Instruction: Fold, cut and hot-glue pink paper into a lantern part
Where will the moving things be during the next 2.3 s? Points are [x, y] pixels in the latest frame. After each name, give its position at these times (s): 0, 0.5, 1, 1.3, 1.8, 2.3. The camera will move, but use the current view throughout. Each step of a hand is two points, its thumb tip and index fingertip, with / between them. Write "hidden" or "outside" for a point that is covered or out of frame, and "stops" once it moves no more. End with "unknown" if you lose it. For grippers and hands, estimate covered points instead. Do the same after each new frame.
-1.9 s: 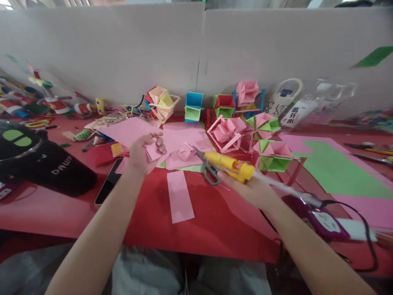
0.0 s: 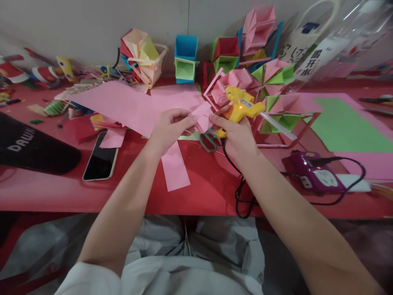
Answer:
yellow hot glue gun: [241, 107] [218, 115] [212, 121] [211, 121] [211, 121] [217, 116]
small folded pink paper piece: [202, 116] [181, 114] [181, 119] stops
left hand: [199, 117]/[196, 120] [174, 114]/[175, 116] [177, 117]/[179, 120] stops
right hand: [210, 116]/[220, 113] [201, 123]/[204, 125] [197, 127]/[196, 123] [196, 128]/[195, 124] [196, 128]/[195, 122] [202, 123]/[200, 114]

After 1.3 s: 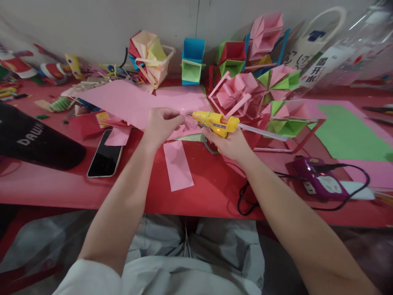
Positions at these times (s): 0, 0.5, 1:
right hand: [202, 130]/[201, 125] [202, 129]/[201, 124] [208, 125]/[206, 116]

